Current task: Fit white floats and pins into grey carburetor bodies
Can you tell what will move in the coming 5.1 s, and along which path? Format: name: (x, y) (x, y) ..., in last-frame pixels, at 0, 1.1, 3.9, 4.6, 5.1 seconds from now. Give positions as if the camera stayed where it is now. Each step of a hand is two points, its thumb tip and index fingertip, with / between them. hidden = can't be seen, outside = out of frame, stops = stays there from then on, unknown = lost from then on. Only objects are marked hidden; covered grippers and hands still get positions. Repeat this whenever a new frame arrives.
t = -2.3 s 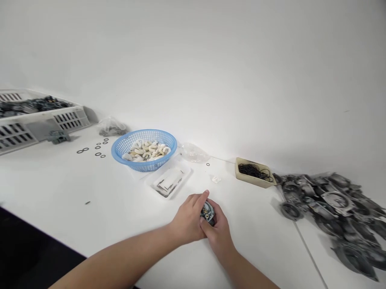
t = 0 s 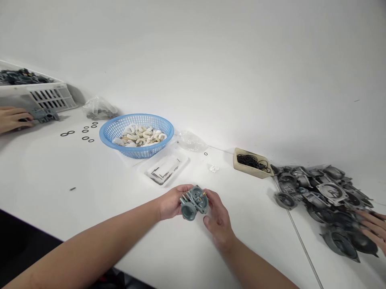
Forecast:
left hand: (197, 196)/(199, 195) (195, 193)/(197, 197) (194, 201)/(193, 200) (181, 196)/(180, 192) (142, 135)/(142, 137)
right hand: (207, 216)/(205, 191) (199, 217)/(206, 196) (201, 216)/(206, 196) (200, 211)/(202, 193) unknown

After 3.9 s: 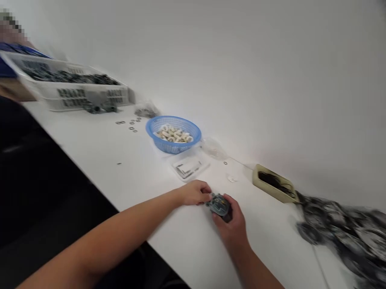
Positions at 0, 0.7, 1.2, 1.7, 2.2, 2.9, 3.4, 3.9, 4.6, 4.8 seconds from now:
left hand: (216, 197)/(214, 197) (205, 189)/(203, 186) (181, 131)/(180, 132) (188, 132)/(186, 133) (188, 169)/(193, 169) (184, 170)/(189, 172) stops

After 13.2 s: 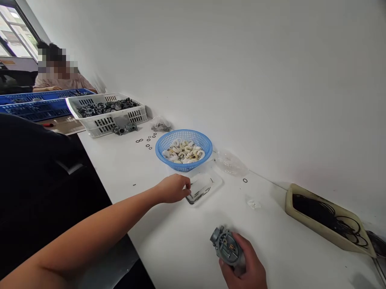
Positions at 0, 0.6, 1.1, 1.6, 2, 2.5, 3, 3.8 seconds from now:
white horseshoe-shaped float: hidden hidden hidden hidden (209, 205) (229, 258) outside (243, 256)
left hand: (189, 190)/(188, 191) (187, 155)/(185, 155) (199, 149)/(197, 150) (209, 145)/(204, 144) (220, 201)/(215, 195) (221, 252)/(226, 264) (223, 282)/outside (209, 235)/(218, 226)

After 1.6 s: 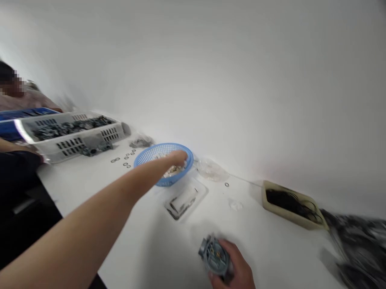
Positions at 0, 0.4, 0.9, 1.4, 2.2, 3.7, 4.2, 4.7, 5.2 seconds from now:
white horseshoe-shaped float: hidden (192, 216) (215, 269) outside (229, 263) (218, 260) stops
left hand: (189, 156)/(185, 156) (202, 210)/(197, 205) (207, 266)/(213, 276) outside (195, 250)/(203, 238) (207, 233)/(216, 232) (203, 241)/(215, 241) (200, 233)/(202, 227) (201, 230)/(202, 227)
right hand: (217, 271)/(218, 243) (215, 272)/(220, 238) (242, 286)/(248, 257) outside (222, 270)/(233, 252) (217, 266)/(218, 248) stops

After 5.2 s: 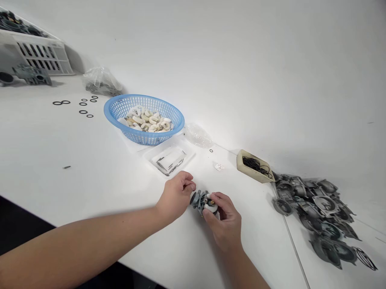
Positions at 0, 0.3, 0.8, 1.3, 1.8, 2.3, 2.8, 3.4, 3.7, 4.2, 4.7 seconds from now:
grey carburetor body: (201, 201) (203, 201) (203, 201) (202, 201) (203, 203) (203, 203) (202, 203) (208, 199) stops
left hand: (194, 183)/(193, 182) (195, 185)/(194, 186) (195, 184)/(195, 181) (195, 187)/(199, 183) (195, 187)/(198, 183) (194, 189)/(197, 183) (193, 188)/(193, 182) (198, 200)/(197, 200) (198, 200)/(197, 201) (198, 198)/(197, 201) (199, 200)/(198, 204)

